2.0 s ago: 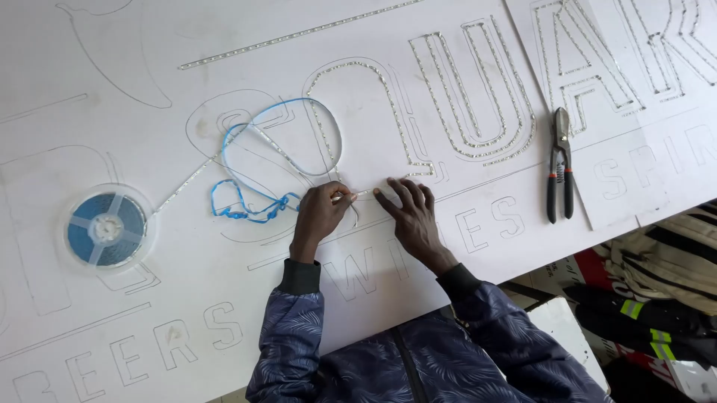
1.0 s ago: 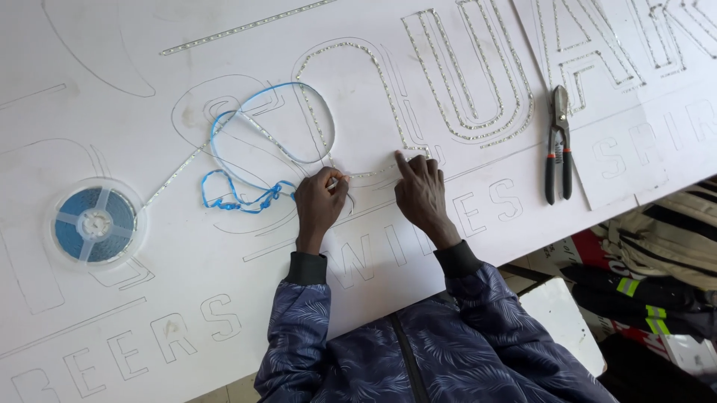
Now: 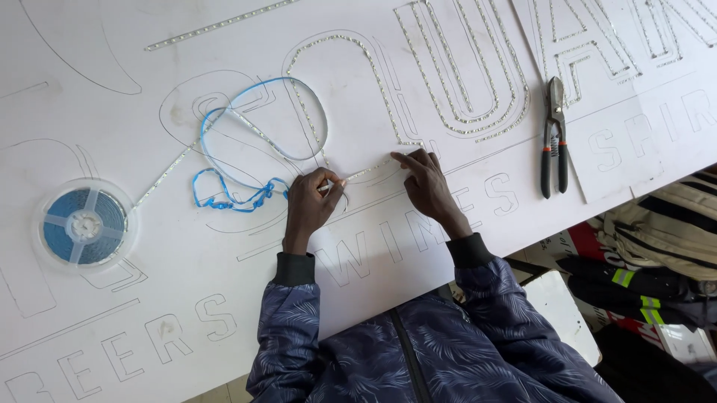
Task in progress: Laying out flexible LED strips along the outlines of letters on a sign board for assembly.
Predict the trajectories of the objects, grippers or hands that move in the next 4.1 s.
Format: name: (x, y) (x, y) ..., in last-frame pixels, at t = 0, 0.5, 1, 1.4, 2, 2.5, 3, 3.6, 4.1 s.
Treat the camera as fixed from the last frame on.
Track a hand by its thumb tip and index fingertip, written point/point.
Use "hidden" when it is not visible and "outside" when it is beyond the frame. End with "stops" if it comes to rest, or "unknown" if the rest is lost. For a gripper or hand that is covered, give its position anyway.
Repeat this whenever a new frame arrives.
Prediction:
left hand: (343, 185)/(340, 186) (339, 182)/(340, 181) (333, 180)/(330, 165) (330, 183)/(331, 170) (338, 180)/(339, 174) (356, 175)/(355, 145) (364, 175)/(365, 172) (366, 171)/(372, 173) (369, 164)/(374, 166)
right hand: (412, 181)/(392, 154) (411, 182)/(393, 158) (410, 181)/(393, 158) (409, 182)/(393, 159) (409, 183)/(391, 169) (409, 181)/(393, 169) (409, 179)/(394, 165) (401, 175)/(381, 163) (402, 174)/(381, 162)

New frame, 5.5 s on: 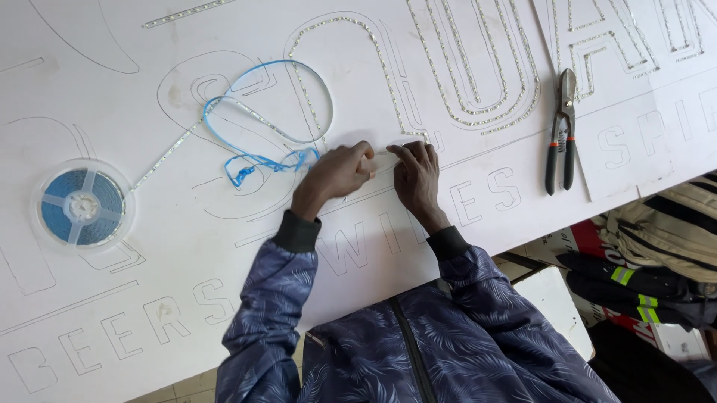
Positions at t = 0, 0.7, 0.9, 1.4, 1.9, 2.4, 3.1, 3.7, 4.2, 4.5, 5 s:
flexible LED strip with blue backing: (298, 141) (290, 141) (290, 140) (291, 140) (291, 140) (293, 141) (290, 142) (289, 140) (281, 133) (274, 126) (271, 123)
left hand: (367, 177)/(370, 164) (326, 180)/(328, 184) (323, 178)/(324, 183) (323, 176)/(323, 182) (323, 175)/(322, 181) (323, 174)/(321, 180) (322, 172)/(320, 178) (328, 159)/(319, 166) (352, 146)/(344, 150) (339, 128)/(330, 127) (338, 87)/(311, 45)
right hand: (405, 163)/(389, 148) (403, 165)/(384, 154) (403, 169)/(383, 156) (403, 171)/(380, 157) (403, 171)/(380, 157) (402, 169)/(383, 153) (401, 166)/(392, 142) (406, 158)/(401, 139) (389, 159)/(380, 153) (389, 158)/(382, 153) (394, 156)/(381, 154)

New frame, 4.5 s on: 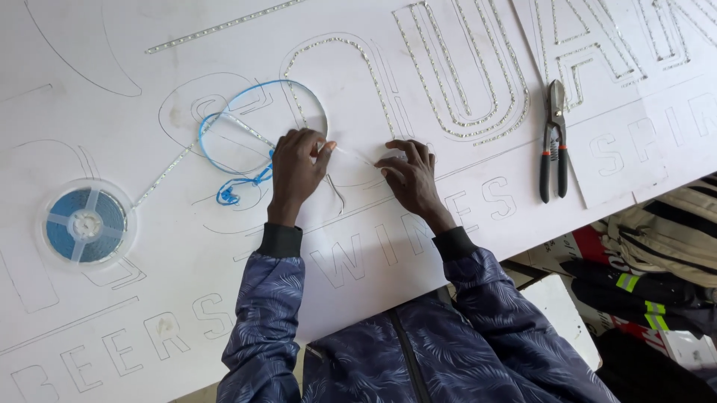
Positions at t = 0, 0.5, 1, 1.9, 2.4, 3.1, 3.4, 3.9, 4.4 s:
flexible LED strip with blue backing: (271, 143) (267, 141) (281, 149) (277, 144) (287, 152) (290, 153) stops
left hand: (334, 144)/(325, 143) (331, 105)/(304, 67) (371, 176)/(374, 168) (376, 189)/(374, 170) (376, 194)/(375, 172) (376, 191)/(380, 166) (371, 184)/(383, 156) (379, 166)/(375, 146) (377, 169)/(375, 153)
right hand: (383, 171)/(377, 166) (389, 169)/(375, 168) (397, 155)/(398, 125) (371, 149)/(367, 132) (378, 149)/(377, 143) (382, 141)/(380, 134) stops

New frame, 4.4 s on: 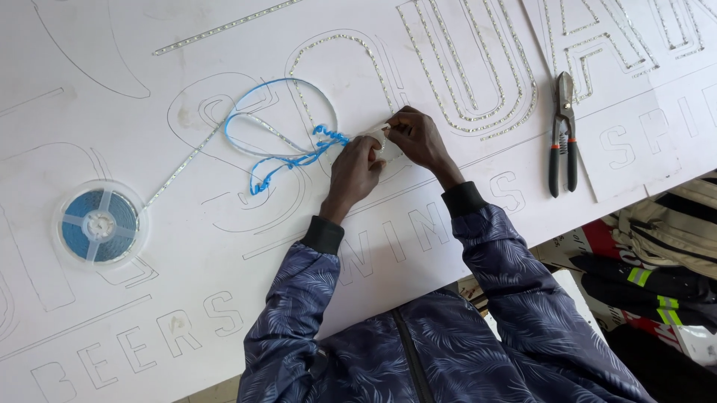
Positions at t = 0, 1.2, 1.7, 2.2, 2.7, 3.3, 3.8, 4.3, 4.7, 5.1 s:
flexible LED strip with blue backing: (300, 149) (314, 132) (320, 129) (317, 131) (316, 130) (329, 97) (307, 83) (291, 87) (284, 74) (275, 65)
left hand: (382, 164)/(380, 148) (388, 131)/(389, 102) (391, 131)/(398, 107) (385, 127)/(386, 106) (385, 128)/(383, 109) (322, 105)/(308, 79) (348, 120)/(349, 114) outside (329, 114)/(326, 88) (305, 53)/(310, 56)
right hand: (389, 133)/(388, 129) (377, 151)/(383, 149) (381, 148)/(387, 144) (384, 151)/(383, 148) (388, 159)/(382, 140) stops

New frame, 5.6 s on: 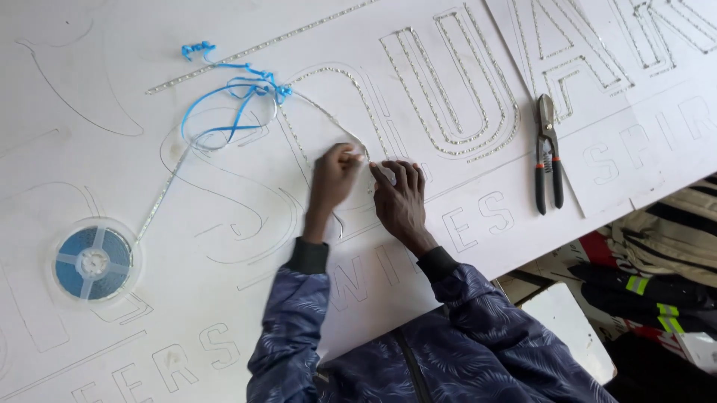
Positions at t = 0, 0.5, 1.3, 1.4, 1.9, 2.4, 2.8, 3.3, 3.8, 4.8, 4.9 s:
flexible LED strip with blue backing: (271, 92) (276, 95) (274, 87) (273, 87) (276, 94) (289, 106) (287, 103) (283, 95) stops
left hand: (361, 159)/(355, 148) (349, 137)/(352, 133) (354, 107)/(339, 102) (355, 96)/(341, 92) (365, 83)/(351, 76) (359, 113)/(360, 131) (354, 112)/(353, 109) (345, 95)/(344, 98) stops
right hand: (378, 185)/(370, 165) (376, 185)/(371, 166) (378, 187)/(371, 166) (377, 186)/(370, 166) (360, 158)/(364, 143) (354, 142)/(357, 135) (367, 148)/(365, 127) (377, 179)/(370, 170) (379, 177)/(370, 169) (380, 170)/(362, 152) (387, 185)/(368, 167)

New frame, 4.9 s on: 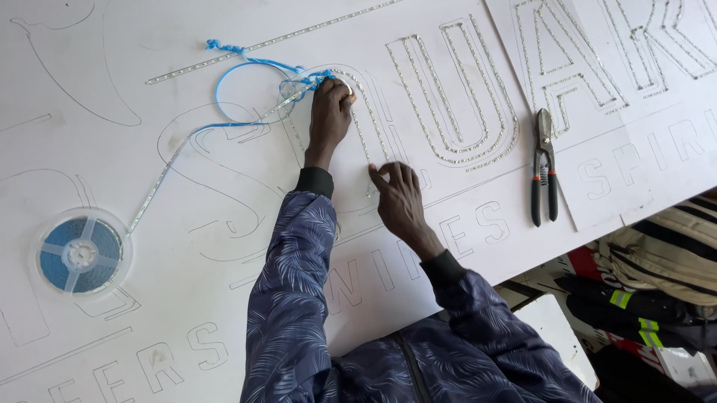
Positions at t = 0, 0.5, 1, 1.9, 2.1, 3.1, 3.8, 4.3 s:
flexible LED strip with blue backing: (294, 92) (292, 91) (280, 76) (271, 80) (271, 81) (267, 80) (207, 119) (229, 122)
left hand: (350, 97)/(351, 99) (353, 95)/(351, 99) (344, 82)/(335, 73) (328, 77)/(329, 76) (327, 77)/(328, 77) (315, 82)/(322, 75) (110, 138)/(86, 102) (300, 87)/(302, 83)
right hand: (387, 189)/(369, 170) (364, 152)/(360, 134) (353, 118)/(349, 102) (345, 113)/(349, 88) (342, 111)/(345, 89) (333, 113)/(339, 83) (333, 111)/(339, 82) (328, 103)/(343, 71)

